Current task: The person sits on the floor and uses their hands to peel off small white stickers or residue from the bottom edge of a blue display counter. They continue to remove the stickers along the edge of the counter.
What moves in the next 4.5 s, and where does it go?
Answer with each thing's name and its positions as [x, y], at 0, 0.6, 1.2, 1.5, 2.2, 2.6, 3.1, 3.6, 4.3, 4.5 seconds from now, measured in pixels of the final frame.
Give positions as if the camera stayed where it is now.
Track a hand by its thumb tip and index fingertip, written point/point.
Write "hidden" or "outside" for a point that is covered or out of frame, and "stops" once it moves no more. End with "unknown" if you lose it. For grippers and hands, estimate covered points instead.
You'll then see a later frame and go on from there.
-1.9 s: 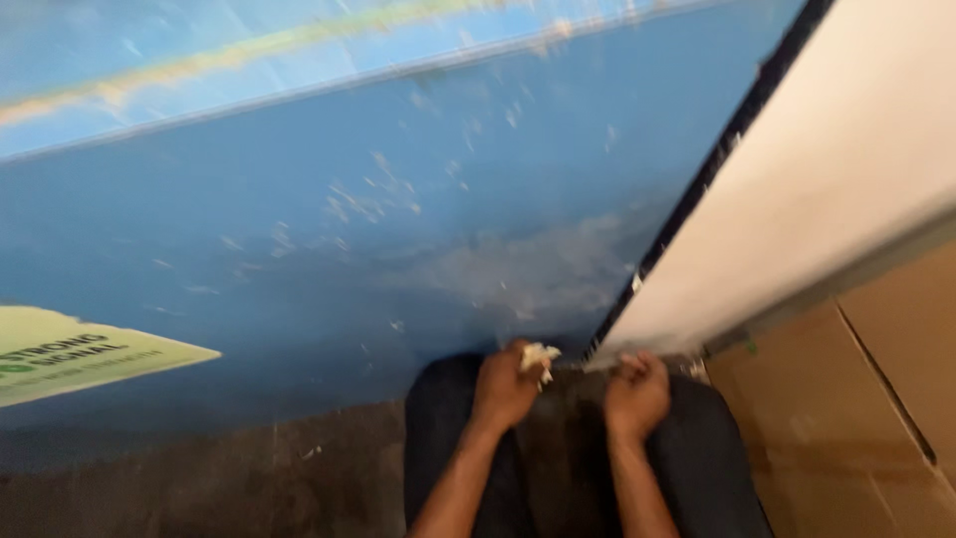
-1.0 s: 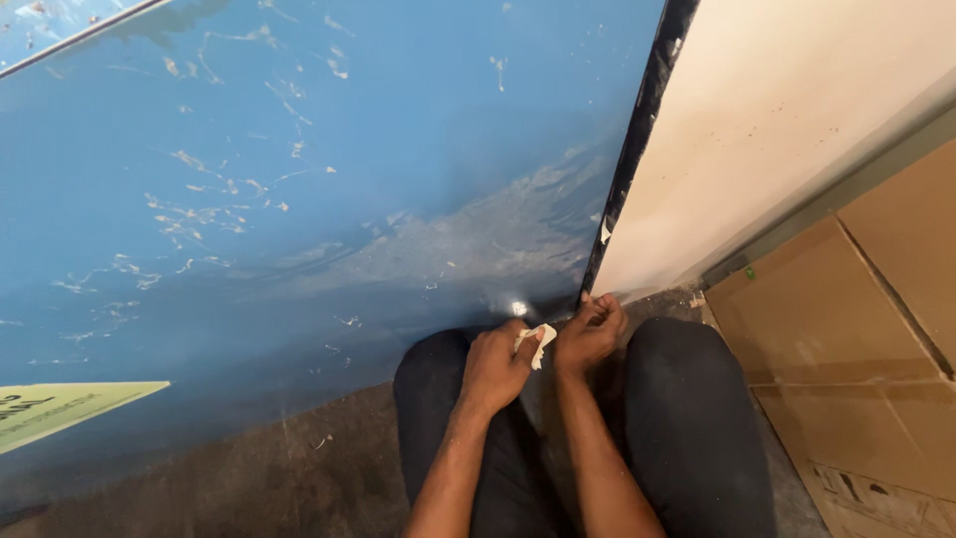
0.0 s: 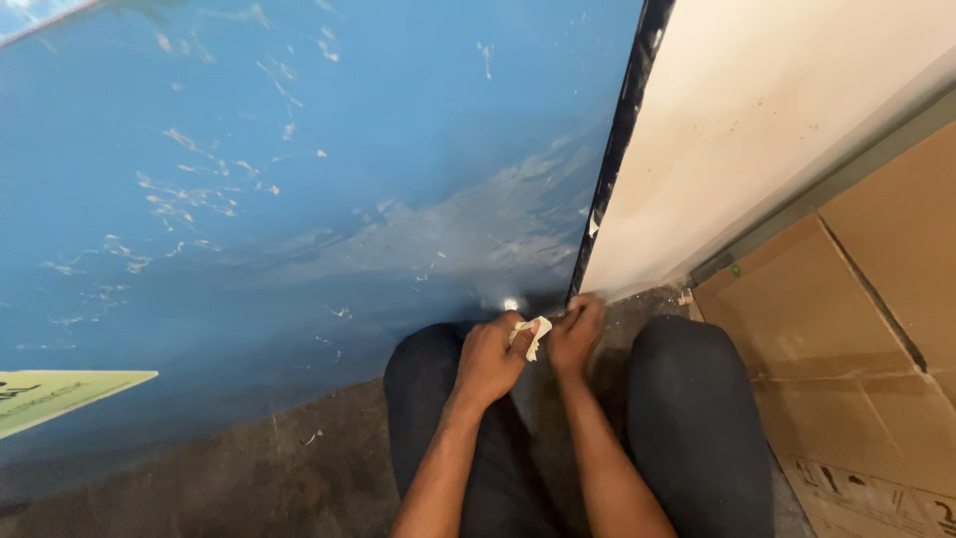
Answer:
crumpled wad of white tape: [533, 332] [528, 359] [541, 401] [546, 408] [560, 394] [548, 401] [528, 344] [550, 369] [527, 363] [527, 357]
left hand: [533, 325]/[526, 332] [518, 362]/[520, 356] [546, 399]/[541, 400] [552, 407]/[545, 407] [562, 393]/[560, 392] [549, 398]/[549, 397] [530, 341]/[529, 348] [550, 379]/[554, 377] [534, 365]/[533, 370] [534, 358]/[534, 362]
right hand: [570, 311]/[573, 306] [668, 318]/[673, 308] [576, 309]/[597, 298] [580, 304]/[606, 294] [590, 302]/[595, 298] [592, 302]/[594, 302] [549, 357]/[542, 347] [558, 394]/[553, 392] [572, 299]/[577, 308] [580, 309]/[582, 312]

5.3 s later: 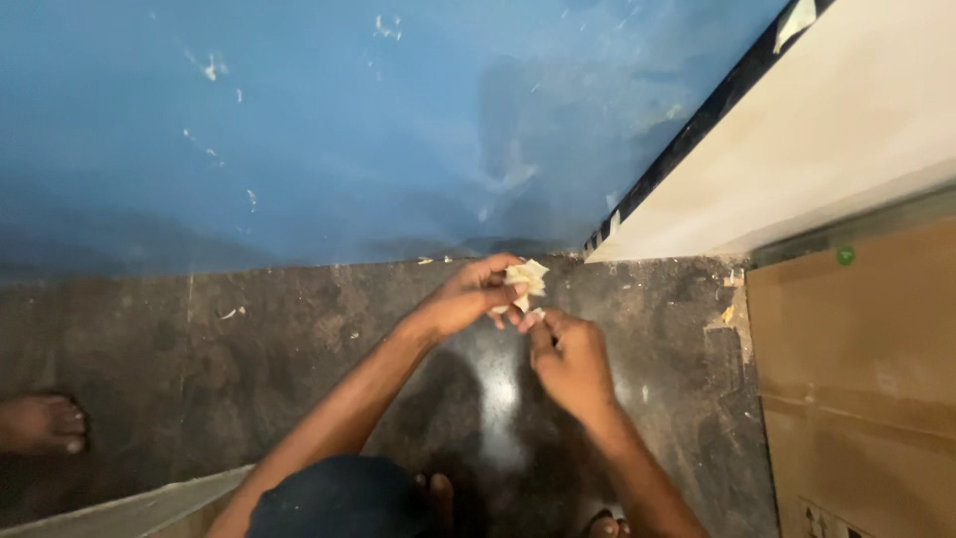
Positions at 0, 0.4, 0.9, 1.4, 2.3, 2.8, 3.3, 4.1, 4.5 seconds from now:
crumpled wad of white tape: [523, 279] [539, 304] [578, 335] [609, 324] [611, 338] [613, 342] [606, 352] [653, 345] [650, 345]
left hand: [525, 287]/[530, 281] [534, 315]/[547, 291] [571, 349]/[585, 318] [587, 368]/[611, 314] [610, 312]/[589, 299] [614, 343]/[586, 265] [591, 351]/[606, 306] [619, 234]/[618, 215] [620, 236]/[617, 217]
right hand: [529, 332]/[518, 329] [550, 347]/[537, 339] [600, 303]/[570, 305] [630, 309]/[607, 315] [615, 328]/[592, 323] [617, 334]/[603, 326] [598, 357]/[592, 347] [644, 353]/[639, 342] [640, 352]/[634, 342]

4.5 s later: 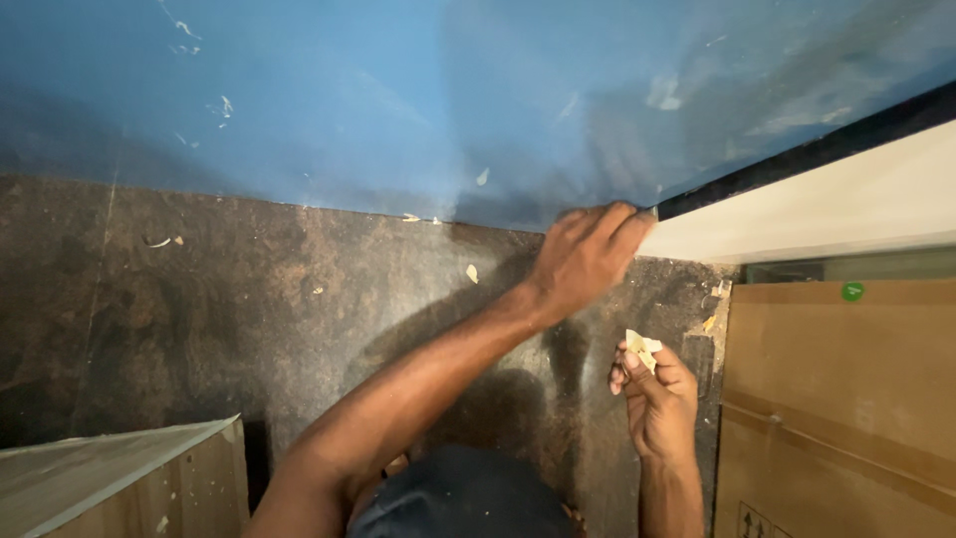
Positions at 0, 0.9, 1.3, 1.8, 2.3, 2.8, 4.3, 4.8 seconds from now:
crumpled wad of white tape: [642, 350] [650, 360] [651, 361] [656, 366] [650, 364] [655, 358] [623, 375] [581, 353]
strip of white tape: [653, 214] [642, 214] [638, 215] [638, 214] [644, 212] hidden [603, 365] hidden
left hand: [642, 235]/[645, 213] [636, 227]/[625, 229] [636, 228]/[626, 229] [616, 232]/[618, 215] [642, 225]/[616, 229] [622, 228]/[623, 222] [598, 373]/[602, 372] [570, 343]/[602, 333]
right hand: [632, 356]/[626, 344] [640, 366]/[632, 353] [642, 368]/[635, 355] [647, 373]/[638, 359] [641, 372]/[633, 359] [646, 367]/[638, 354] [607, 376]/[603, 368] [576, 359]/[600, 338]

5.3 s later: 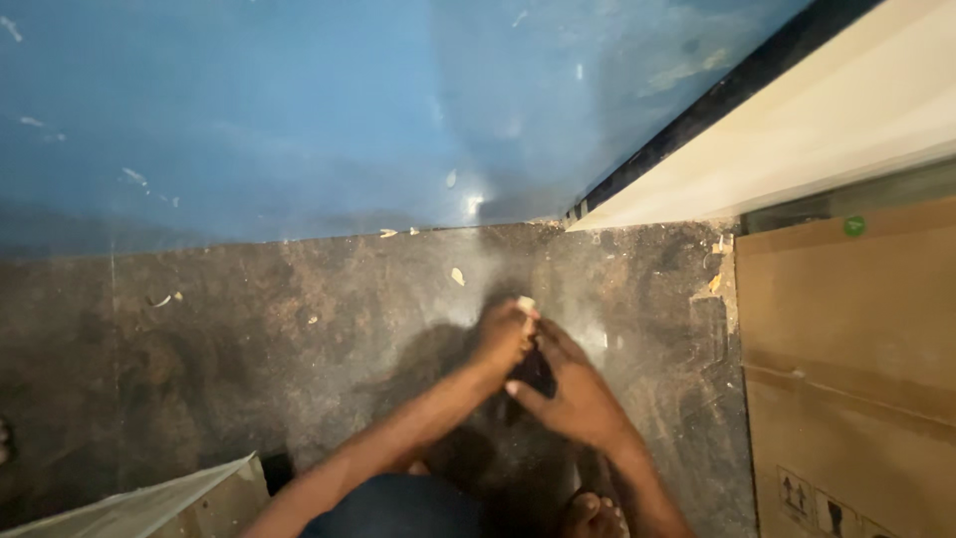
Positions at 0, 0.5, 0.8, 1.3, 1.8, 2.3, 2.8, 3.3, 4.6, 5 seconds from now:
crumpled wad of white tape: [526, 309] [538, 323] [535, 323] [480, 314] [472, 318] [476, 324] [475, 320] [457, 315] [519, 265] hidden
left hand: [529, 317]/[539, 320] [563, 325]/[559, 338] [544, 324]/[547, 329] [491, 319]/[509, 309] [481, 325]/[499, 318] [487, 329]/[505, 326] [488, 327]/[504, 322] [476, 315]/[485, 311] [545, 263]/[535, 243] [578, 219]/[565, 213]
right hand: [521, 387]/[545, 320] [549, 379]/[565, 294] [554, 365]/[566, 301] [572, 221]/[619, 212] [571, 222]/[595, 217] [582, 218]/[601, 217] [597, 222]/[600, 221] [504, 265]/[502, 261] [542, 302]/[536, 299] [587, 342]/[579, 353]

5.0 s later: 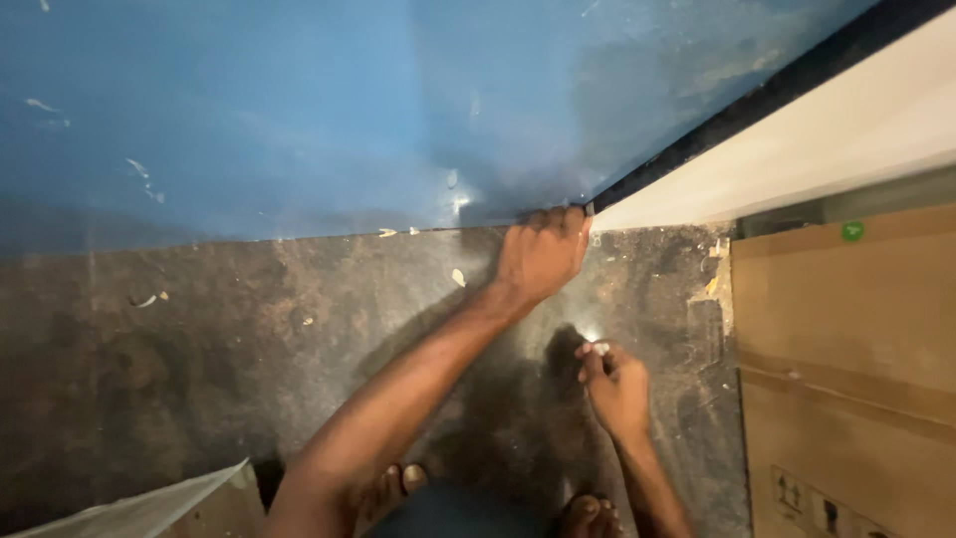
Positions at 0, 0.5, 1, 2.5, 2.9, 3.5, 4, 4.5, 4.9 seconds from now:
crumpled wad of white tape: hidden hidden hidden [585, 213] [512, 296] [461, 313] [458, 315] [463, 311] [493, 247]
left hand: [585, 222]/[570, 216] [570, 230]/[565, 217] [557, 235]/[558, 223] [590, 206]/[614, 182] [525, 303]/[537, 316] [473, 328]/[477, 341] [468, 325]/[474, 338] [472, 322]/[479, 335] [510, 259]/[528, 255]
right hand: [589, 344]/[581, 355] [588, 356]/[580, 364] [614, 366]/[604, 372] [593, 398]/[584, 402] [593, 269]/[629, 248] [575, 223]/[603, 224] [576, 236]/[586, 236] [596, 230]/[594, 229] [559, 239]/[563, 237]

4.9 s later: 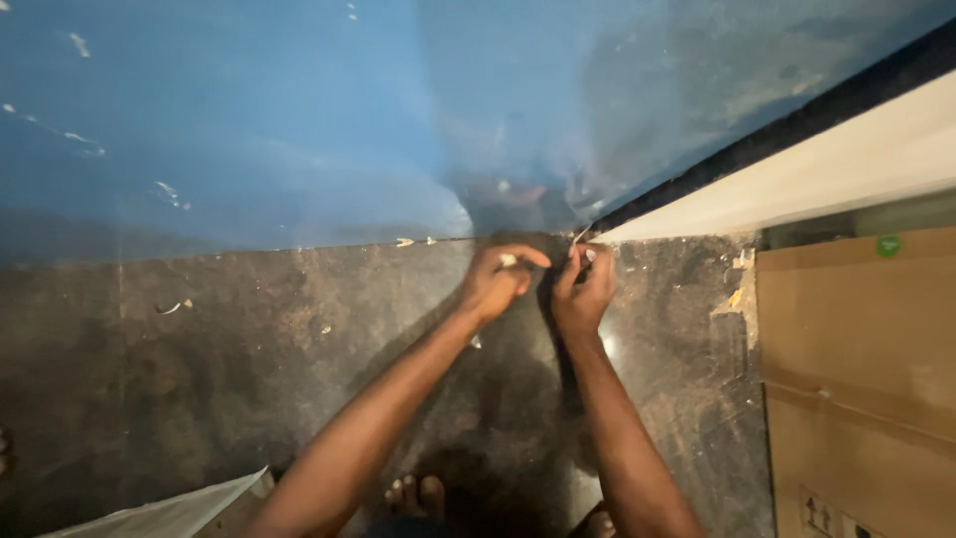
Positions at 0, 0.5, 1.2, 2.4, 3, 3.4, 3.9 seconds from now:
crumpled wad of white tape: [508, 260] [566, 242] [541, 299] [504, 324] [496, 307] [491, 312] [476, 325]
left hand: [524, 272]/[543, 268] [585, 246]/[579, 246] [555, 309]/[593, 262] [504, 335]/[518, 344] [496, 320]/[513, 326] [496, 321]/[507, 330] [491, 310]/[514, 308]
right hand: [575, 252]/[579, 251] [580, 265]/[581, 258] [607, 326]/[615, 313] [605, 245]/[613, 243] [556, 263]/[568, 266] [577, 240]/[583, 250] [511, 327]/[507, 333]

